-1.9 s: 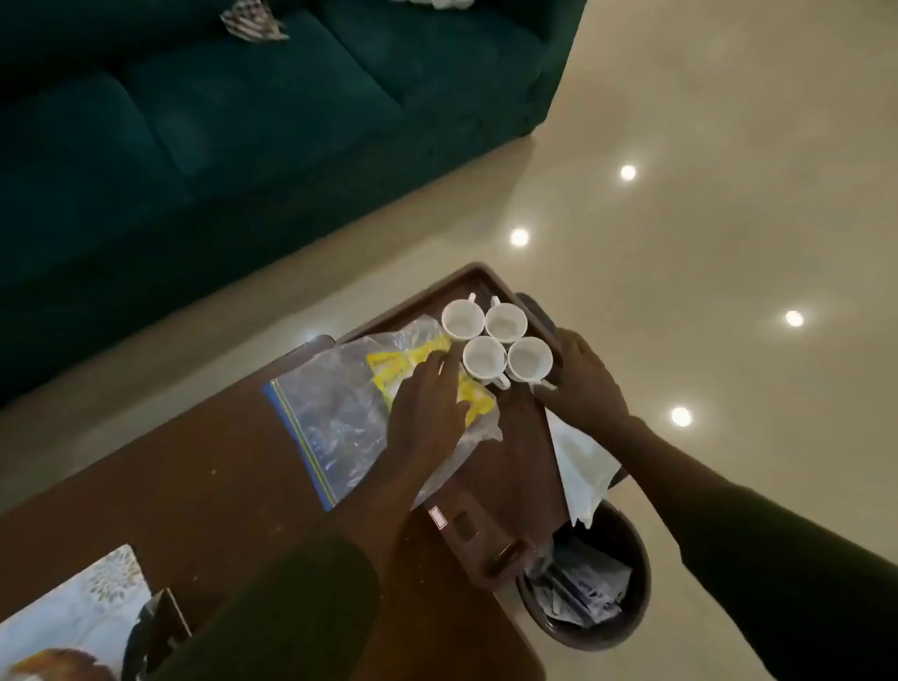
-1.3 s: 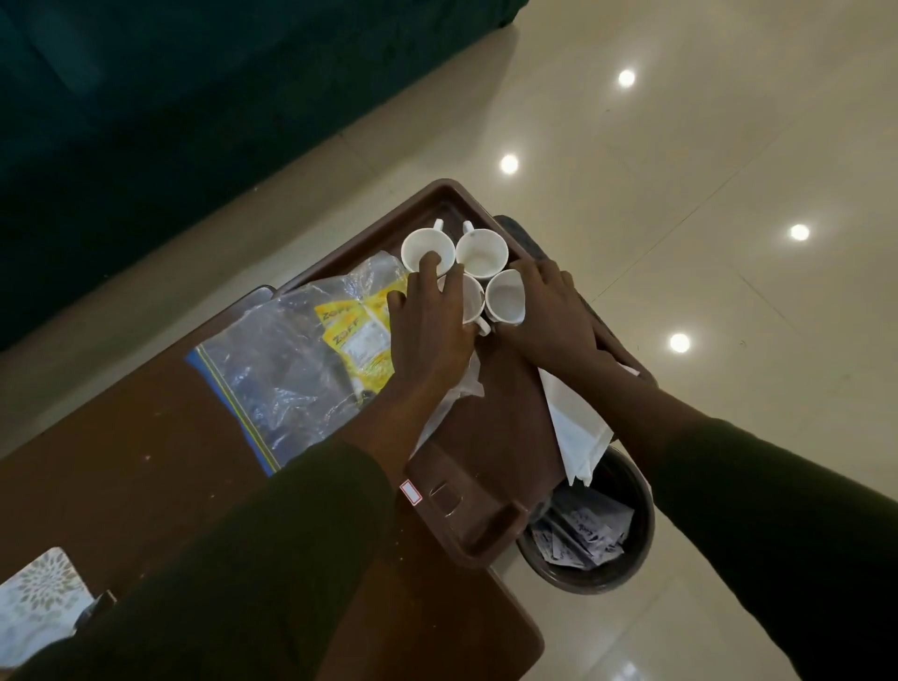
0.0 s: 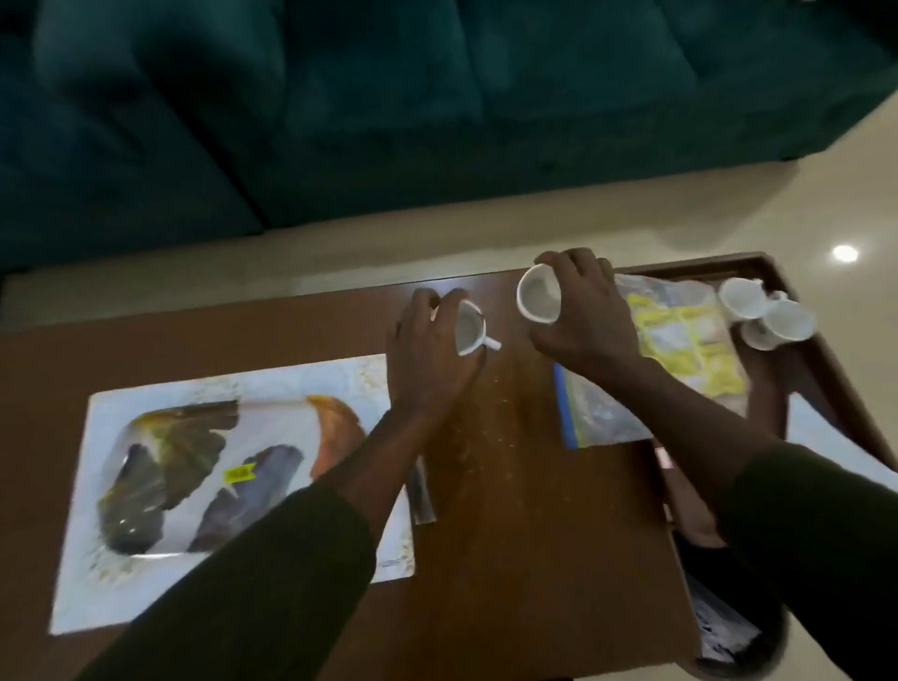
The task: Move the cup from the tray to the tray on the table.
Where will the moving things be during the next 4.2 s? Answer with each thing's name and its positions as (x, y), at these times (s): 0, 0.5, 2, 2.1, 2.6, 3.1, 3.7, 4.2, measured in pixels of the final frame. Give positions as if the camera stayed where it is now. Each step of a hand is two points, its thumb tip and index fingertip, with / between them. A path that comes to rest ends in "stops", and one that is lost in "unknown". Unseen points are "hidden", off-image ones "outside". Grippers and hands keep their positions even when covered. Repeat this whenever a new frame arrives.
small white cup: (467, 329) (196, 441) (197, 427) (197, 428) (200, 427) (190, 434) stops
small white cup: (540, 293) (278, 412) (239, 426) stops
left hand: (490, 346)/(463, 296) (235, 437)/(189, 426) (226, 439)/(191, 402) (227, 442)/(190, 404) (234, 445)/(190, 401) (184, 357)/(157, 322) (539, 329)/(517, 279) (740, 329)/(728, 272)
right hand: (537, 332)/(542, 272) (300, 443)/(261, 392) (229, 450)/(253, 392) (227, 449)/(255, 389) (231, 451)/(258, 388) (325, 350)/(336, 310) (658, 362)/(664, 326) (836, 353)/(845, 337)

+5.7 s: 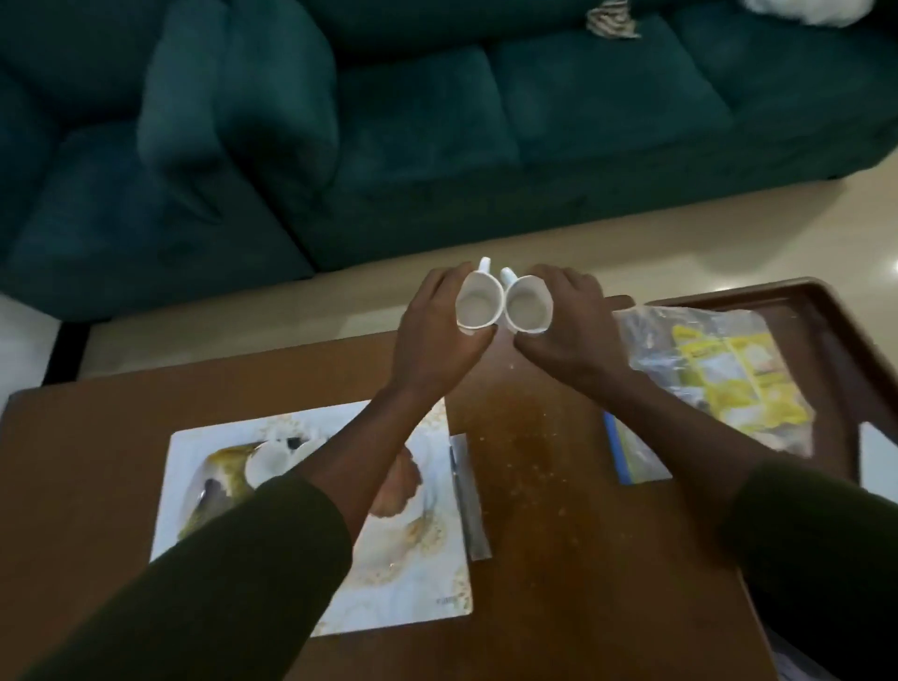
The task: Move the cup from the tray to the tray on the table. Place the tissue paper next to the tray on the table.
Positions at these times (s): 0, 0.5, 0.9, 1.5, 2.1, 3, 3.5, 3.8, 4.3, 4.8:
small white cup: (478, 300) (300, 448) (295, 540) (286, 528) (291, 525) (292, 498) stops
small white cup: (528, 305) (356, 428) (348, 525) (358, 527) (354, 518) (348, 496) (342, 500) stops
left hand: (500, 318)/(478, 270) (316, 471)/(298, 412) (306, 560)/(302, 507) (258, 544)/(270, 497) (297, 549)/(276, 523) (301, 519)/(272, 497) (242, 456)/(226, 441) (302, 412)/(287, 390) (595, 413)/(571, 383) (862, 479)/(840, 434)
right hand: (515, 336)/(527, 284) (346, 466)/(350, 406) (332, 555)/(344, 491) (362, 519)/(365, 470) (355, 547)/(367, 547) (325, 530)/(342, 537) (348, 453)/(359, 453) (383, 395)/(404, 370) (691, 444)/(697, 421) outside

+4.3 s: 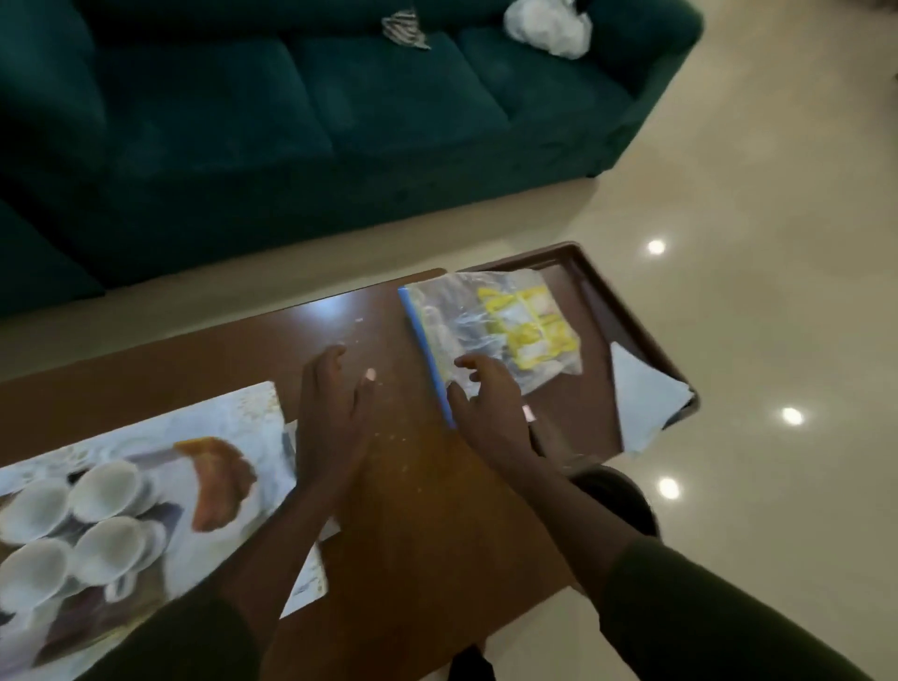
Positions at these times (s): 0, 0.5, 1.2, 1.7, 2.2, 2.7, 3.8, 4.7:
folded white tissue paper: (643, 396) (643, 396) (636, 388) (628, 390) (626, 361) (520, 365) (312, 455) (304, 482)
left hand: (367, 371)/(345, 350) (575, 376)/(560, 347) (648, 445)/(630, 407) (644, 456)/(634, 413) (615, 357)/(591, 348) (512, 383)/(515, 384) (305, 501)/(325, 503) (314, 525)/(332, 540)
right hand: (452, 379)/(457, 359) (657, 406)/(662, 392) (662, 378)/(659, 357) (638, 395)/(651, 386) (638, 364)/(635, 348) (520, 350)/(525, 347) (265, 421)/(289, 404) (287, 453)/(292, 431)

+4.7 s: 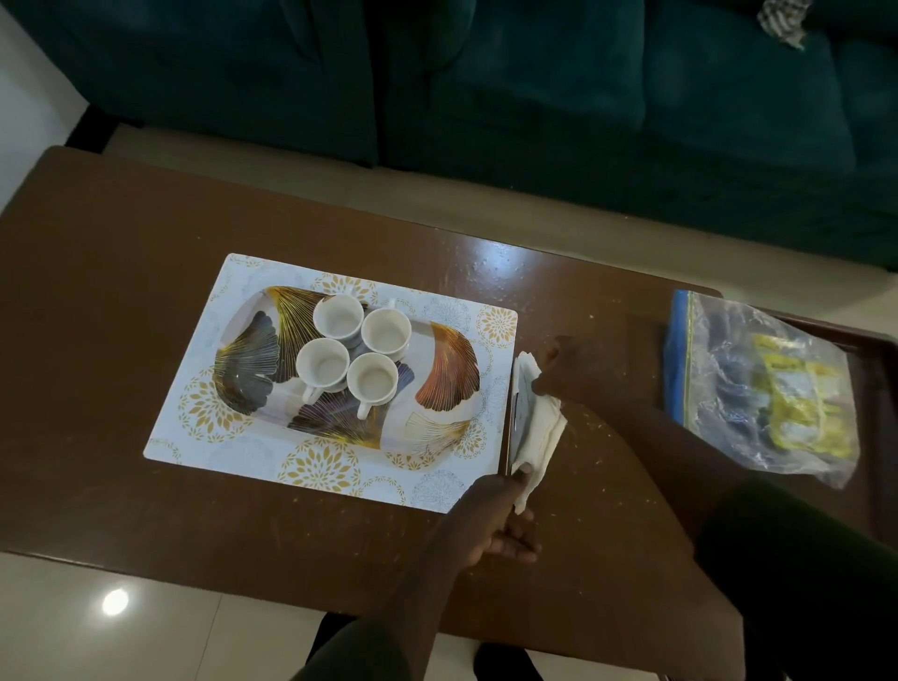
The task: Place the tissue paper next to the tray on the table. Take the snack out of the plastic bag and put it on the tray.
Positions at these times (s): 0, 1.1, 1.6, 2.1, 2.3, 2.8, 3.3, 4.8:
folded white tissue paper: (536, 421) (548, 407) stops
clear zip bag with blue seal: (761, 385) (761, 385) (761, 385) (763, 396) (791, 395) outside (774, 380) (801, 426)
yellow soya chunks packet: (803, 399) (803, 399) (803, 399) (811, 404) (840, 406) hidden hidden (760, 432)
left hand: (536, 465)/(529, 484) (660, 509)/(637, 519) (713, 435)/(685, 416) (711, 390)/(680, 395) (748, 381)/(754, 388) outside (817, 350)/(805, 365) (748, 393)/(751, 361)
right hand: (533, 387)/(545, 371) (673, 392)/(666, 391) (825, 469)/(814, 455) (853, 483)/(862, 468) (887, 452)/(895, 442) outside (846, 357)/(824, 366) (734, 419)/(736, 403)

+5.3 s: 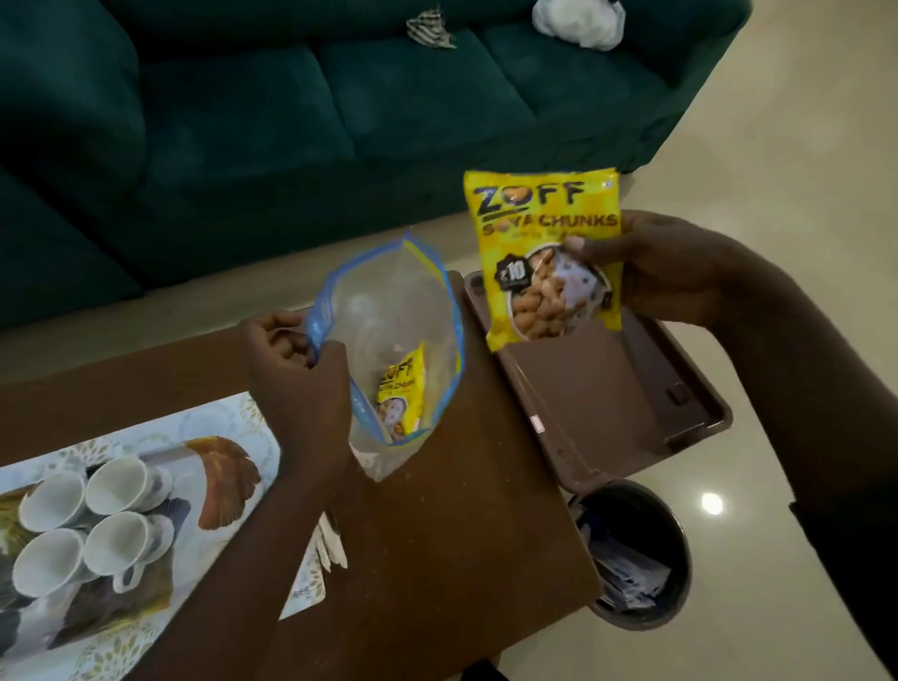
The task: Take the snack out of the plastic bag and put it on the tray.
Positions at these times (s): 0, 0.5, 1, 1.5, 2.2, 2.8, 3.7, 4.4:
clear zip bag with blue seal: (389, 351) (416, 337) (442, 322) (431, 322) (470, 375) (438, 378) (392, 329) (435, 328)
yellow soya chunks packet: (547, 257) (597, 356) (571, 381) stops
yellow soya chunks packet: (400, 395) (402, 379) (427, 351) (425, 364) (413, 384) (403, 377) (513, 286) (645, 375)
left hand: (331, 344)/(298, 321) (385, 335)/(365, 308) (427, 321)/(405, 293) (416, 320)/(390, 291) (421, 367)/(405, 331) (394, 362)/(367, 333) (360, 339)/(332, 312) (404, 331)/(395, 301)
right hand: (566, 248)/(529, 242) (603, 356)/(602, 348) (574, 391)/(570, 378) (520, 219)/(520, 218) (414, 375)/(442, 372) (396, 390)/(399, 391) (545, 276)/(523, 257) (672, 362)/(651, 348)

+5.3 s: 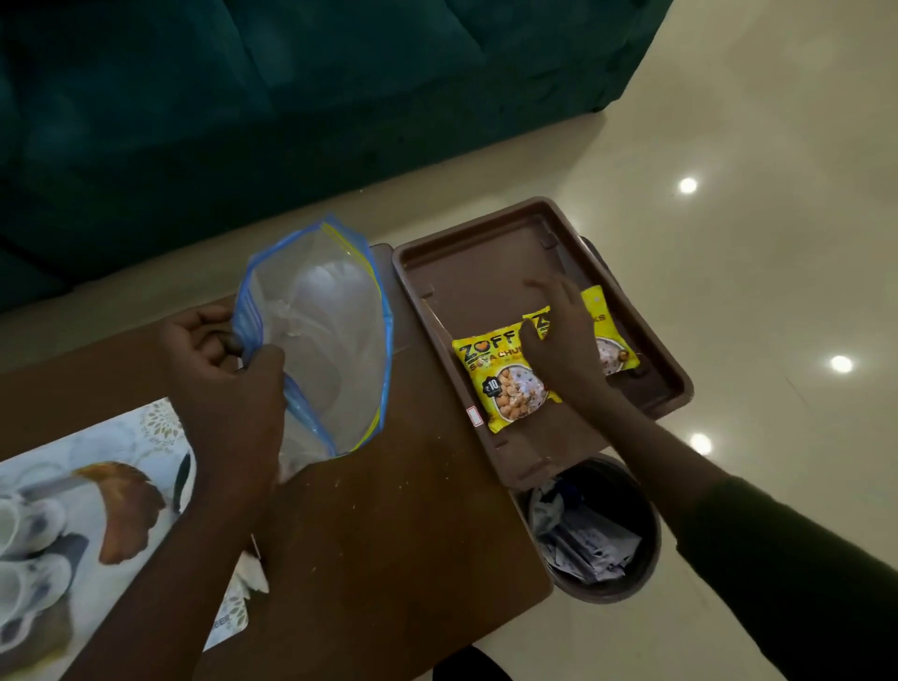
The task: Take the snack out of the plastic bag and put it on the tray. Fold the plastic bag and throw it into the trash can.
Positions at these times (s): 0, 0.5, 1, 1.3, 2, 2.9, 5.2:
clear zip bag with blue seal: (316, 344) (314, 349) (312, 355) (362, 420) (297, 435) (325, 434) (353, 442)

